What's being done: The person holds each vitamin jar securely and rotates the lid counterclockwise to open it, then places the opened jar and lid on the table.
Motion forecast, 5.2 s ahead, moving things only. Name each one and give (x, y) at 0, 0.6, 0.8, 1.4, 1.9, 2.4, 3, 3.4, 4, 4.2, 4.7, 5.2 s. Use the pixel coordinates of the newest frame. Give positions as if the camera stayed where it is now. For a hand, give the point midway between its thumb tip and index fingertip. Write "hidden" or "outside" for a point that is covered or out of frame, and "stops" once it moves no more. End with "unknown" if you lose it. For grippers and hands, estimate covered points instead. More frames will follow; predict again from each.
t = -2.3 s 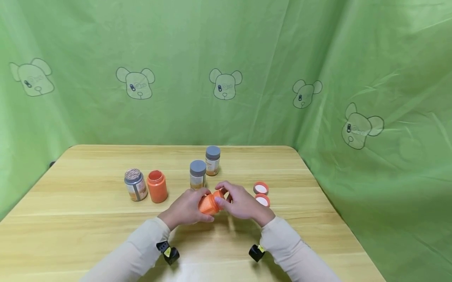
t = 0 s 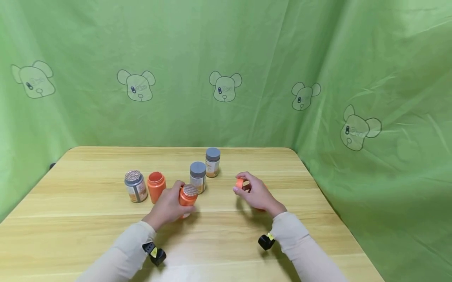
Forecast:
orange vitamin jar: (188, 198) (179, 197) (178, 197) (177, 196) (176, 195) (176, 192) (176, 191) (175, 190) stops
orange jar lid: (242, 184) (248, 179) (253, 176) (260, 176) stops
gray vitamin jar: (198, 181) (198, 181) (198, 181) (198, 181) (198, 181) (198, 181) (198, 181) (198, 181) (197, 181) (198, 182) (205, 189) (205, 202)
gray jar lid with orange inside: (198, 168) (198, 168) (198, 168) (198, 168) (198, 168) (198, 168) (198, 168) (198, 168) (197, 169) (198, 170) (205, 177) (212, 187)
left hand: (203, 196) (194, 193) (193, 192) (190, 193) (189, 197) (190, 201) (189, 202) (188, 201) (185, 203) (188, 206) (198, 206) (210, 197)
right hand: (245, 182) (260, 181) (264, 180) (272, 179) (272, 180) (272, 180) (264, 173) (235, 170) (206, 173) (205, 173) (212, 177) (215, 181)

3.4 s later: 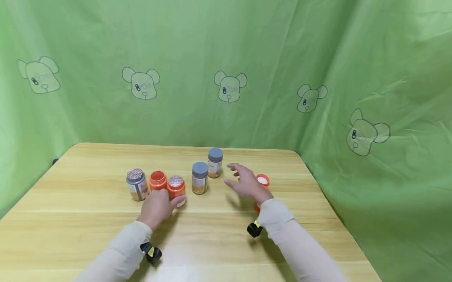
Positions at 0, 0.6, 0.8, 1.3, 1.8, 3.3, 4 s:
gray vitamin jar: (200, 181) (199, 181) (200, 182) (207, 190) (206, 203) stops
gray jar lid with orange inside: (200, 168) (199, 169) (201, 170) (207, 178) (214, 188) (214, 196) (215, 196)
left hand: (189, 202) (187, 203) (189, 206) (200, 207) (212, 198) (217, 208) (217, 208)
right hand: (237, 172) (209, 174) (207, 173) (214, 178) (217, 182) (221, 191) (223, 190)

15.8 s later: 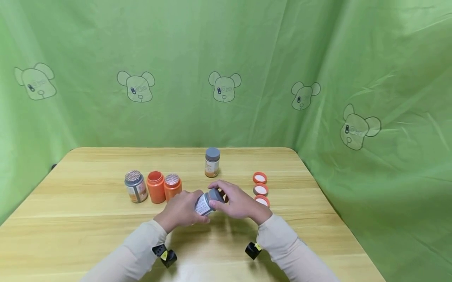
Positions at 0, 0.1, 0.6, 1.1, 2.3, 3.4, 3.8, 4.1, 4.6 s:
gray jar lid with orange inside: (215, 196) (215, 195) (216, 196) (216, 197) (217, 196) (227, 184) (237, 178) (244, 176) (250, 170)
left hand: (218, 210) (217, 210) (218, 210) (218, 211) (218, 211) (217, 206) (217, 205) (216, 202) (213, 201)
right hand: (220, 194) (220, 193) (220, 195) (220, 195) (221, 194) (231, 181) (242, 176) (252, 175) (261, 172)

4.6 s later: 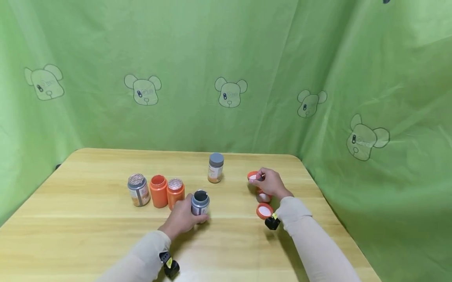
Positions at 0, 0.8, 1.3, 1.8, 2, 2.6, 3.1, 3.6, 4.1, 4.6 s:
gray vitamin jar: (200, 205) (200, 205) (200, 205) (197, 201) (197, 200) (197, 199) (197, 193) stops
gray vitamin jar with gray lid: (215, 168) (215, 168) (215, 168) (215, 168) (215, 168) (216, 168) (222, 178) (227, 197) (220, 208) (218, 214)
left hand: (215, 206) (215, 207) (215, 207) (211, 205) (209, 207) (207, 212) (218, 210) (219, 208) (231, 211) (228, 219)
right hand: (265, 179) (274, 176) (274, 177) (259, 167) (244, 163) (226, 163) (230, 168) (233, 187) (228, 198) (229, 205)

